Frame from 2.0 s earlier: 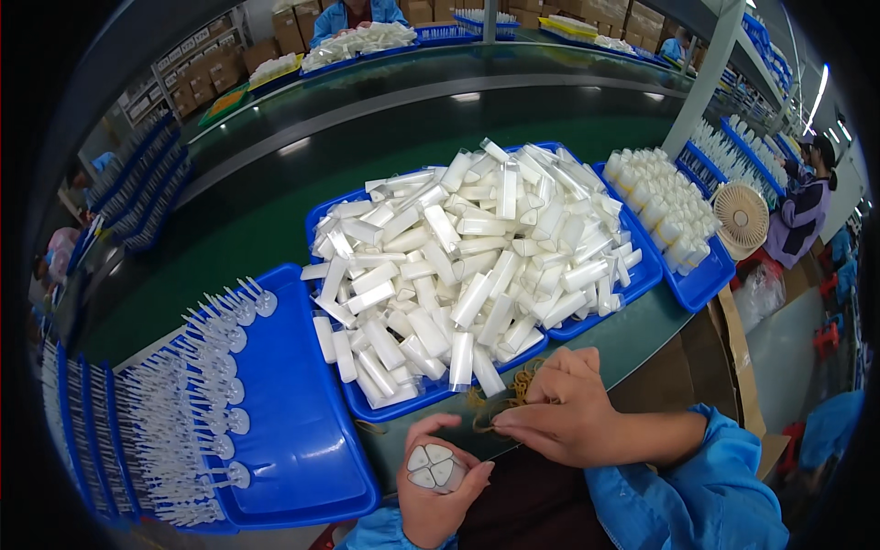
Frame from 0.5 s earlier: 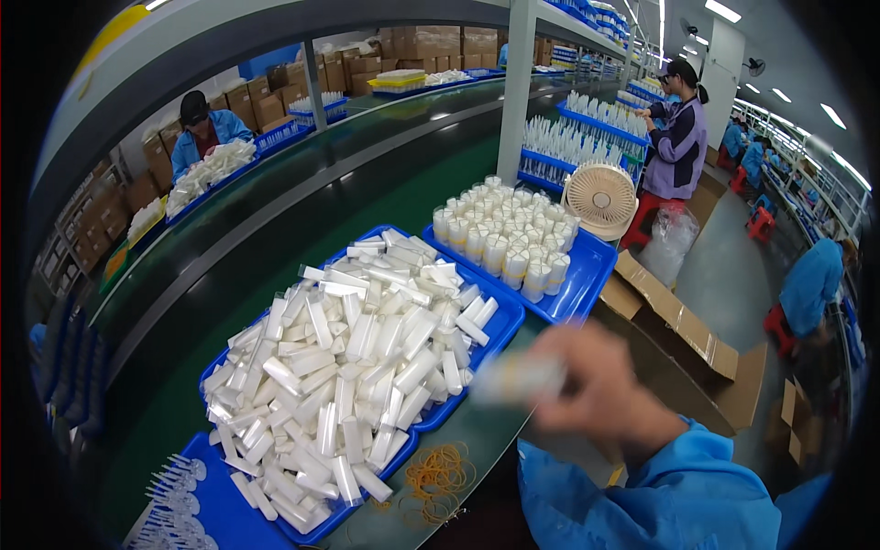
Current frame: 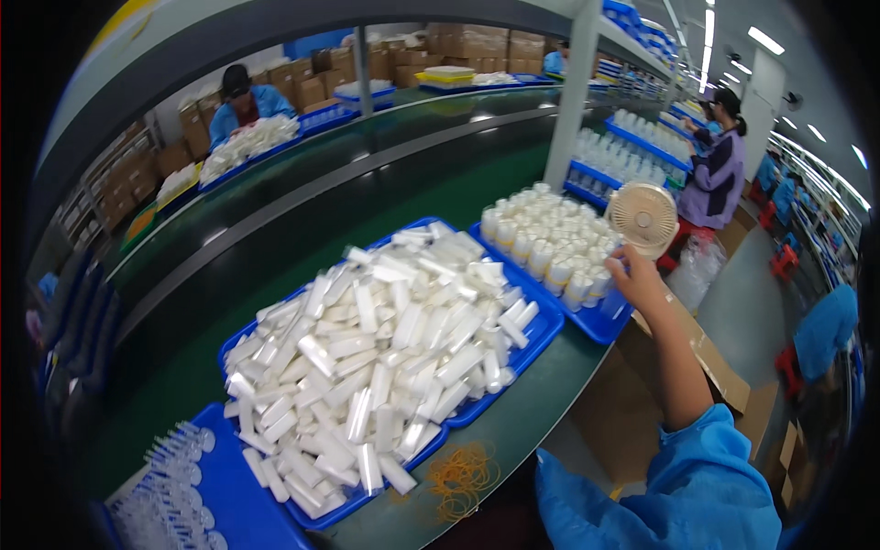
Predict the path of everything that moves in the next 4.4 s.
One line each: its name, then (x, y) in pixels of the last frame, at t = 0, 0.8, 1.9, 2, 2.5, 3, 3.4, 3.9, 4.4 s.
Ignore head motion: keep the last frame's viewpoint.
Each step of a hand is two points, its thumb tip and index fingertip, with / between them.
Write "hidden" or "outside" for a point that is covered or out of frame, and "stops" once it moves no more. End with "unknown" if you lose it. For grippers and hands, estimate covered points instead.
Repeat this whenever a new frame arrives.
clear pronged plastic holder: hidden outside (407, 549) (406, 547) outside outside outside outside outside
white plastic tube: (369, 467) hidden (417, 480) (422, 486) (433, 520) (423, 549) (396, 525) (393, 523) (419, 522)
white plastic tube: hidden hidden hidden hidden hidden hidden hidden (353, 480) (377, 502)
right hand: (612, 263)/(618, 257) (400, 483)/(384, 473) (400, 480)/(398, 465) (409, 486)/(408, 470) (412, 521)/(417, 510) outside/(400, 545) (378, 476)/(351, 460) (375, 481)/(345, 477) (396, 504)/(366, 507)

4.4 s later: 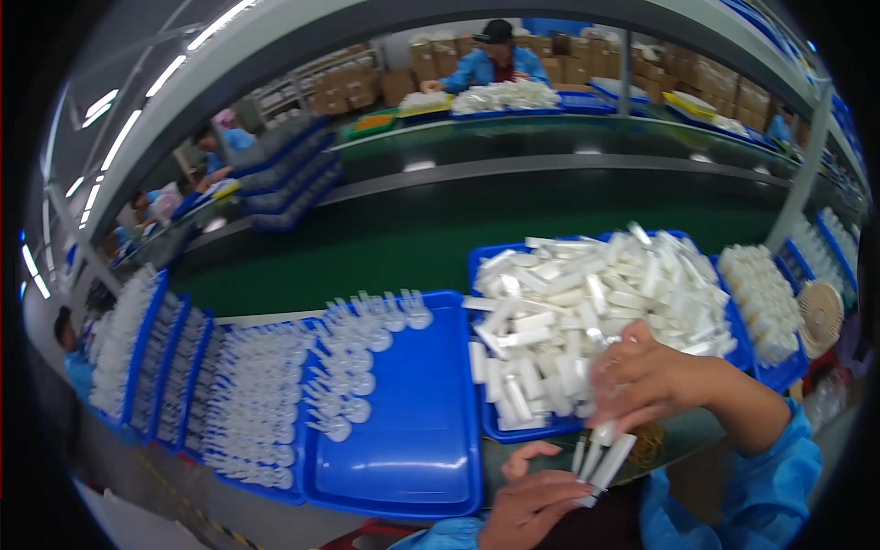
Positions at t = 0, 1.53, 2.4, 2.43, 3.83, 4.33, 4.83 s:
clear pronged plastic holder: (583, 488) (550, 488) (581, 510) (580, 511) (583, 498) (588, 513) (601, 517)
white plastic tube: (612, 462) (572, 456) hidden hidden hidden hidden hidden
white plastic tube: (605, 426) (557, 446) hidden hidden hidden hidden hidden
white plastic tube: hidden (555, 366) (599, 485) (597, 488) (611, 473) (618, 489) hidden
white plastic tube: hidden hidden hidden hidden (614, 410) (623, 442) (614, 497)
left hand: (583, 501)/(586, 494) (554, 494)/(546, 491) (579, 505)/(569, 501) (578, 504)/(564, 499) (589, 508)/(582, 500) (593, 523)/(592, 514) (601, 530)/(599, 510)
right hand: (616, 435)/(596, 428) (539, 361)/(520, 322) (595, 466)/(593, 463) (593, 478)/(591, 476) (613, 400)/(601, 395) (623, 431)/(619, 423) (606, 496)/(607, 483)

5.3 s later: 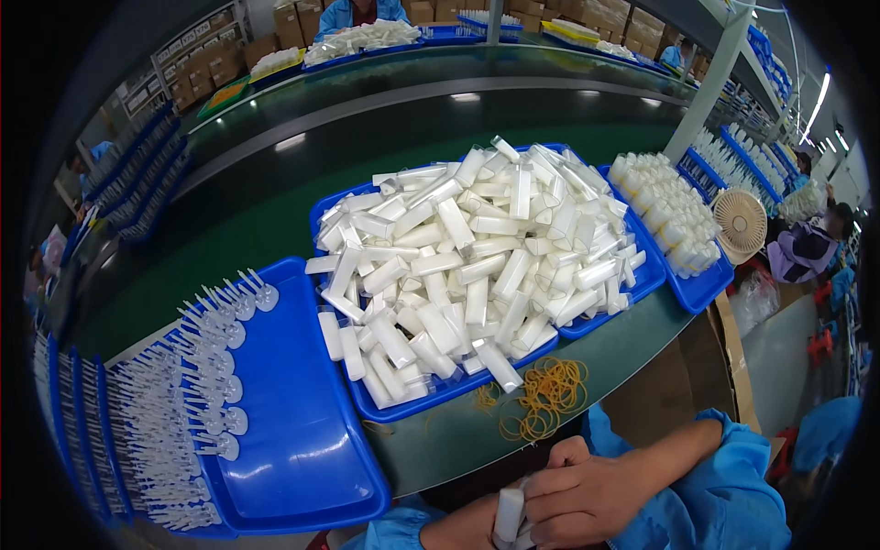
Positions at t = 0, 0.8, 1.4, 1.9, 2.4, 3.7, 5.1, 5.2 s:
clear pronged plastic holder: (513, 522) (488, 491) (466, 497) (447, 479) (498, 468) (523, 441) hidden hidden
yellow rubber band: hidden hidden (519, 442) (505, 431) (505, 530) (517, 434) hidden hidden
left hand: outside/(556, 492) (516, 493)/(503, 474) (497, 541)/(493, 508) (500, 476)/(383, 397) (520, 469)/(448, 383) (542, 474)/(476, 383) (235, 482)/(219, 458) (240, 481)/(225, 461)
right hand: (542, 546)/(540, 542) (518, 402)/(527, 401) (525, 431)/(520, 426) (564, 420)/(548, 404) outside (530, 484)/(521, 454) (673, 284)/(680, 261) (631, 327)/(634, 302)

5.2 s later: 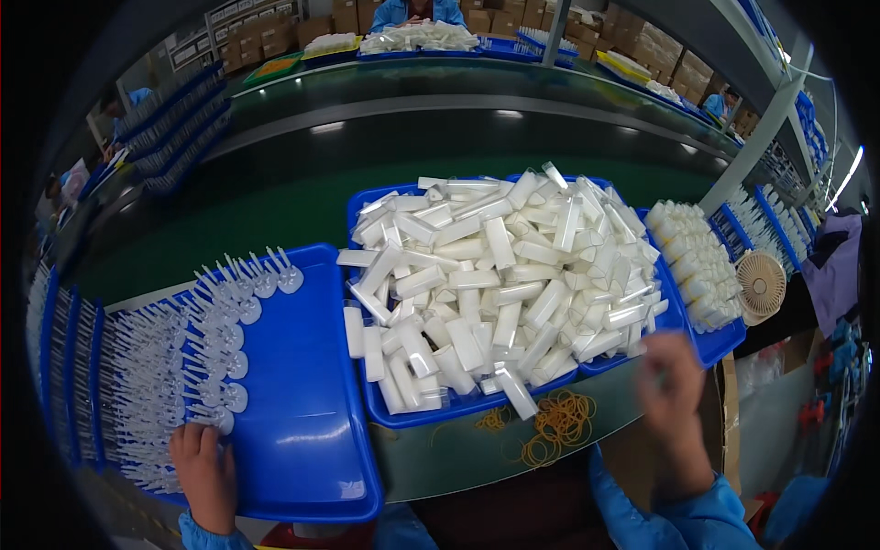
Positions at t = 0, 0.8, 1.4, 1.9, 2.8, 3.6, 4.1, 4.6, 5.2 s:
clear pronged plastic holder: (216, 422) (222, 437) (245, 451) (378, 497) (543, 481) (483, 482) (496, 484) (517, 490) (508, 529)
white plastic tube: (516, 392) (516, 392) (519, 386) (537, 406) (576, 419) (493, 440) (513, 442) (542, 460) (522, 457)
white plastic tube: hidden hidden hidden hidden hidden hidden (501, 372) (543, 420) (522, 496)
left hand: (223, 455)/(212, 432) (244, 453)/(216, 431) (257, 463)/(247, 448) (376, 507)/(357, 490) (529, 500)/(538, 496) (487, 488)/(463, 475) (491, 491)/(489, 485) (511, 494)/(511, 496) (508, 526)/(495, 519)
right hand: (648, 370)/(656, 347) (448, 466)/(446, 455) (517, 409)/(532, 395) (538, 429)/(522, 393) (566, 419)/(570, 399) (516, 361)/(502, 326) (524, 366)/(507, 361) (555, 438)/(538, 424) (548, 525)/(527, 505)

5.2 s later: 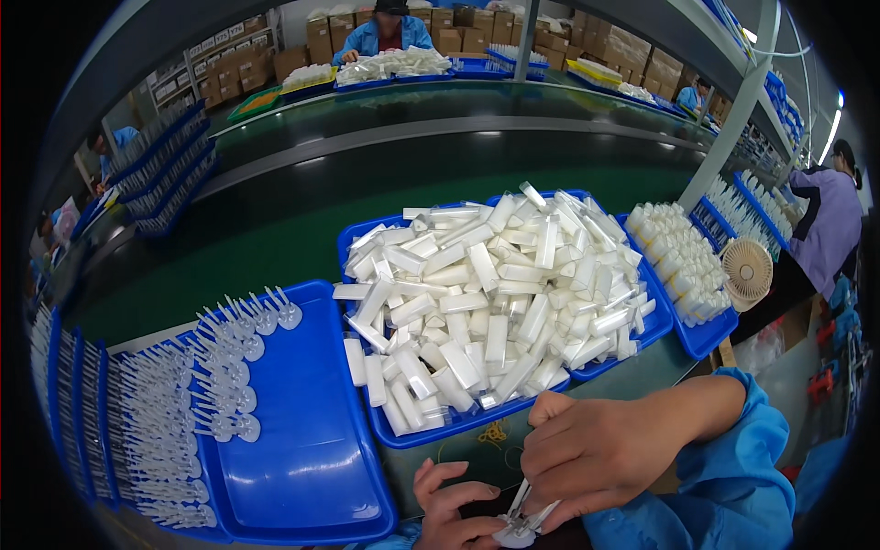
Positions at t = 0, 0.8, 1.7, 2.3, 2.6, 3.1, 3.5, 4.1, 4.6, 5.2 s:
clear pronged plastic holder: (516, 529) (467, 498) (487, 490) (518, 541) (517, 534) (477, 539) (446, 509) (441, 493) (466, 497) (478, 503)
white plastic tube: (521, 464) (491, 461) hidden hidden hidden hidden hidden hidden hidden hidden
white plastic tube: (524, 498) (475, 455) (515, 450) (558, 523) (553, 519) hidden hidden hidden hidden hidden
white plastic tube: hidden hidden (486, 403) (555, 488) (526, 506) (484, 524) (444, 465) (446, 451) (481, 455) (497, 463)
white plastic tube: hidden hidden hidden hidden hidden hidden (409, 362) (399, 363) (444, 397) (479, 412)
left hand: (516, 528)/(504, 523) (476, 507)/(460, 495) (486, 496)/(484, 488) (515, 544)/(513, 547) (515, 546)/(517, 544) (473, 533)/(450, 522) (454, 514)/(434, 507) (444, 496)/(436, 489) (478, 504)/(467, 497) (489, 510)/(479, 503)
right hand: (551, 521)/(529, 506) (477, 414)/(459, 380) (503, 407)/(477, 406) (577, 496)/(534, 509) (565, 514)/(515, 519) (487, 530)/(433, 504) (409, 386)/(401, 336) (405, 384)/(383, 340) (431, 397)/(391, 355) (473, 406)/(465, 393)

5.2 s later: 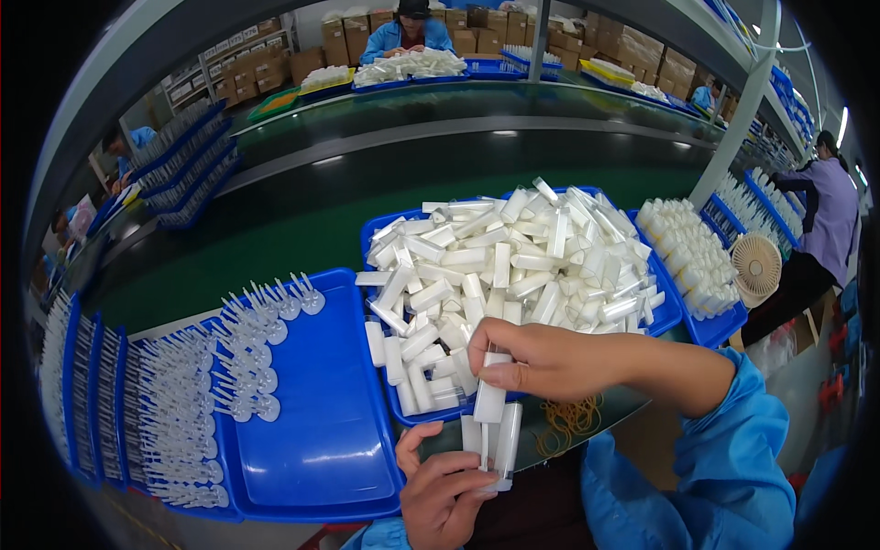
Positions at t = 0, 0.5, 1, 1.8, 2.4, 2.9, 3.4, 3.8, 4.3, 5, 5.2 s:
clear pronged plastic holder: (488, 478) (524, 504) (555, 514) (443, 539) (479, 517) (496, 485) (445, 491) (520, 486) (500, 487) (542, 457) (539, 467)
white plastic tube: (507, 439) (554, 468) hidden hidden hidden hidden hidden hidden hidden hidden hidden
white plastic tube: (492, 388) (546, 436) hidden hidden hidden hidden hidden hidden hidden hidden hidden
yellow rubber band: hidden hidden hidden hidden (542, 493) (548, 467) (553, 462) (543, 437) (547, 456) (543, 459) (540, 471)
left hand: (498, 486)/(489, 478) (523, 508)/(516, 508) outside/(546, 463) (500, 541)/(473, 524) outside/(505, 542) (547, 499)/(520, 478) (483, 533)/(476, 498) (534, 495)/(498, 413) (549, 477)/(442, 401) (566, 505)/(468, 410) (563, 501)/(468, 414)
right hand: (487, 381)/(479, 370) (538, 418)/(534, 423) (571, 524)/(565, 516) (436, 467)/(427, 454) (539, 482)/(540, 479) (552, 466)/(559, 463) (621, 437)/(596, 443) (621, 475)/(572, 439) (599, 435)/(557, 420) (557, 494)/(556, 478) (559, 494)/(544, 490)

